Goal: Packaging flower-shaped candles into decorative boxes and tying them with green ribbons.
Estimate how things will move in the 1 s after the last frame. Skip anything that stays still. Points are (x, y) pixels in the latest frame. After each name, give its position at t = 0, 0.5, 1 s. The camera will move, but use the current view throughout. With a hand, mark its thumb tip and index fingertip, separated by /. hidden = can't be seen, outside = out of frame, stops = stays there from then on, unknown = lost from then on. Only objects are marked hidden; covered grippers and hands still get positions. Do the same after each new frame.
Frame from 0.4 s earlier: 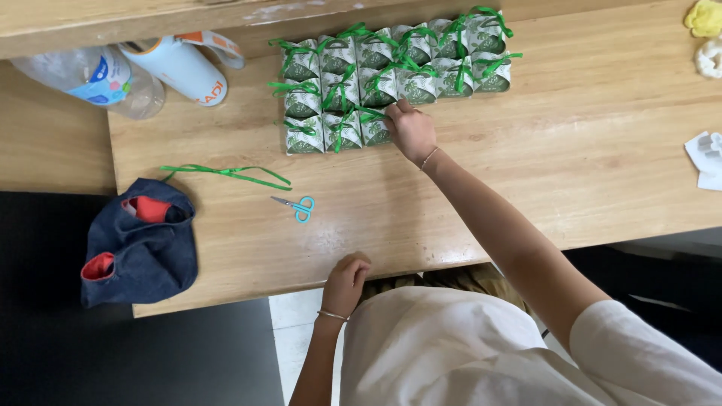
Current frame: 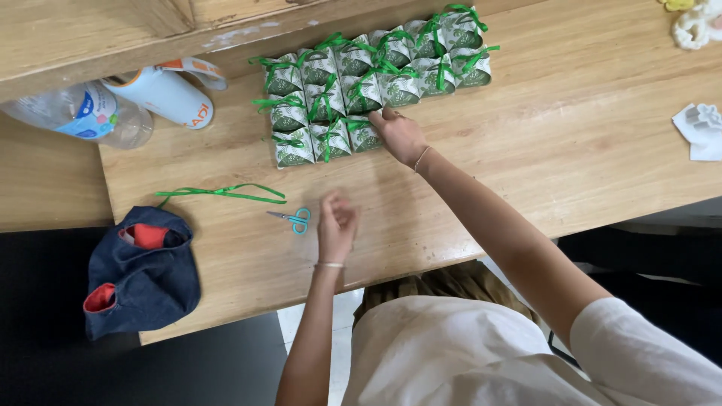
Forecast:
left hand: (356, 213)/(341, 196) (327, 154)/(327, 152) (399, 217)/(396, 212)
right hand: (374, 128)/(374, 118) (400, 164)/(397, 145) (539, 338)/(542, 335)

